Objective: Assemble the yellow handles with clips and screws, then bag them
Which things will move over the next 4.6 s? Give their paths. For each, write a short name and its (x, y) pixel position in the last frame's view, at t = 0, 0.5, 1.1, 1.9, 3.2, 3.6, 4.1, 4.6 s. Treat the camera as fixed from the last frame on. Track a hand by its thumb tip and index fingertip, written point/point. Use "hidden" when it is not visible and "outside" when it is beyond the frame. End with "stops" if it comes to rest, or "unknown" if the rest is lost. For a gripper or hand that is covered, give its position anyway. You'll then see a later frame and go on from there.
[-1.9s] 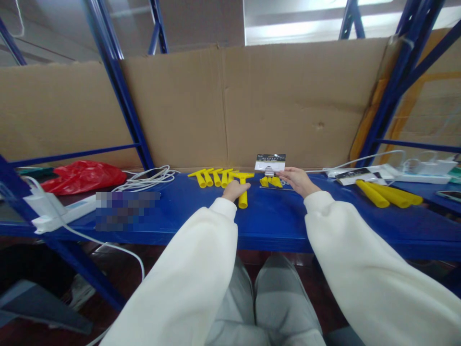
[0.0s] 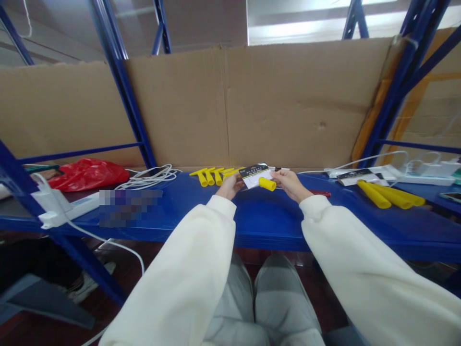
yellow T-shaped scraper handle: (261, 183) (263, 183) (267, 186) (271, 190) (276, 196) (278, 197) (278, 199) (271, 195)
left hand: (242, 173)/(243, 171) (236, 165)/(239, 170) (242, 172)/(244, 173) (249, 173)/(248, 175) (252, 179)/(250, 179) (252, 179)/(250, 179) (253, 183)/(250, 179) (245, 178)/(243, 173)
right hand: (265, 172)/(272, 176) (267, 173)/(272, 176) (269, 174)/(273, 176) (272, 174)/(274, 176) (266, 183)/(270, 179) (267, 179)/(272, 178) (268, 181)/(272, 178) (259, 188)/(263, 179)

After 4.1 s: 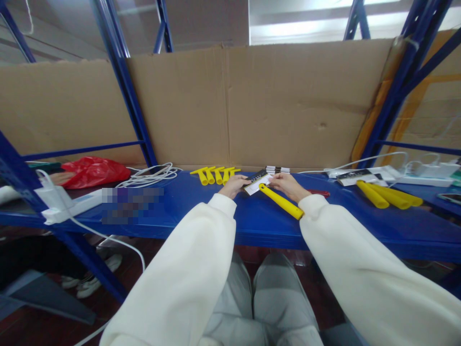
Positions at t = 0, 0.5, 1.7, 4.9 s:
left hand: (253, 182)/(250, 178) (245, 177)/(243, 173) (245, 178)/(247, 175) (242, 180)/(245, 177)
right hand: (268, 180)/(272, 178) (259, 187)/(263, 178) (258, 192)/(253, 189) unknown

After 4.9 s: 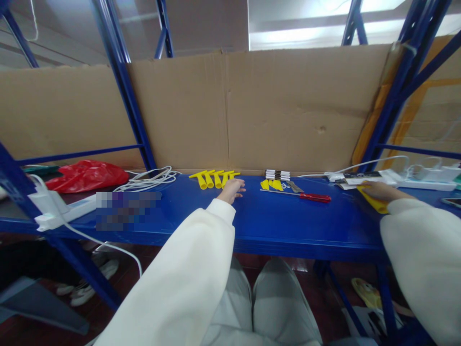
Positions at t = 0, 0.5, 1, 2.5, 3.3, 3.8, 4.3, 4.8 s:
yellow T-shaped scraper handle: (232, 175) (232, 175) (232, 175) (231, 177) (235, 180) (242, 183) stops

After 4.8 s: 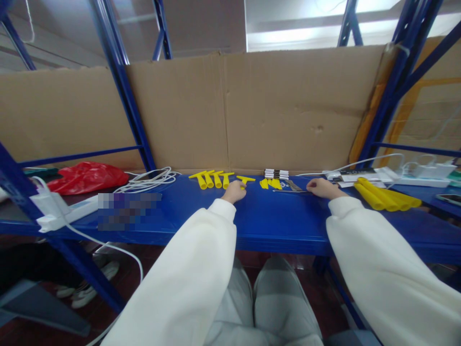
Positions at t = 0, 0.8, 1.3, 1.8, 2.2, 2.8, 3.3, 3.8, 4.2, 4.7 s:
flat metal blade: (294, 185) (294, 185) (294, 185) (294, 185) (294, 186) (294, 183) (270, 184) (268, 188) (263, 190) (264, 191)
left hand: (242, 190)/(247, 187) (239, 190)/(245, 181) (241, 191)/(246, 188) (244, 189)/(248, 188) (244, 187)/(248, 188) (243, 187)/(248, 189) (243, 187)/(247, 188) (247, 186)/(249, 188) (253, 187)/(254, 189) (252, 188)/(253, 190)
right hand: (308, 187)/(304, 188) (306, 188)/(304, 189) (305, 188)/(304, 190) (287, 181)/(293, 181) (290, 186)/(298, 186) (290, 181)/(296, 186) (276, 185)/(278, 189) (271, 190)/(276, 193) stops

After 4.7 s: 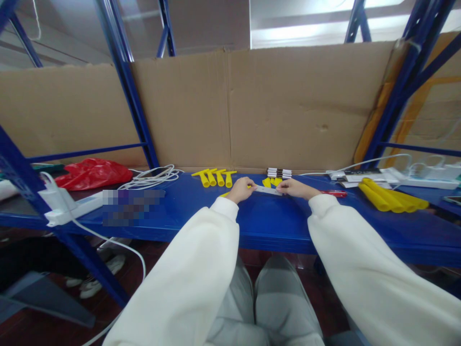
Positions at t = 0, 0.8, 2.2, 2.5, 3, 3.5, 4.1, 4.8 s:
flat metal blade: (267, 190) (266, 190) (272, 184) (272, 183) (270, 183) (270, 184) stops
left hand: (254, 187)/(255, 189) (251, 183)/(252, 187) (247, 193)/(249, 187) (252, 192)/(255, 186) (256, 190)/(259, 185) (256, 191)/(259, 186) (257, 191)/(260, 186) (260, 192)/(271, 186)

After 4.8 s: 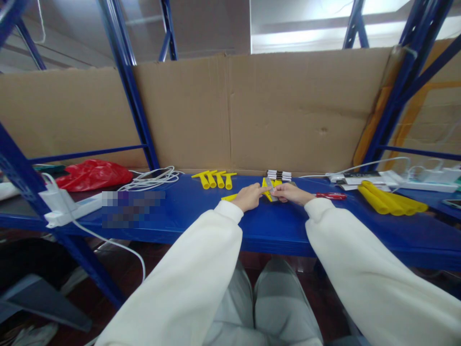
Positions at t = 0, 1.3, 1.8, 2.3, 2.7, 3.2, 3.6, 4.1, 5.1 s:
flat metal blade: (272, 189) (276, 192) (262, 185) (264, 192) stops
small yellow plastic clip: hidden hidden (278, 185) (278, 185) (278, 184) (278, 183) (279, 179) (285, 192) (273, 183)
left hand: (259, 194)/(271, 188) (265, 194)/(274, 190) (255, 191)/(260, 185) (256, 196)/(261, 190) (257, 195)/(262, 188) (258, 196)/(262, 189) (258, 195)/(262, 189) (257, 195)/(262, 188) (256, 195)/(266, 187)
right hand: (266, 194)/(275, 196) (267, 180)/(276, 185) (284, 182)/(285, 181) (280, 188)/(280, 188) (280, 188)/(282, 187) (284, 185)/(283, 185) (286, 173)/(285, 174) (275, 180)/(276, 181) (273, 185)/(272, 181)

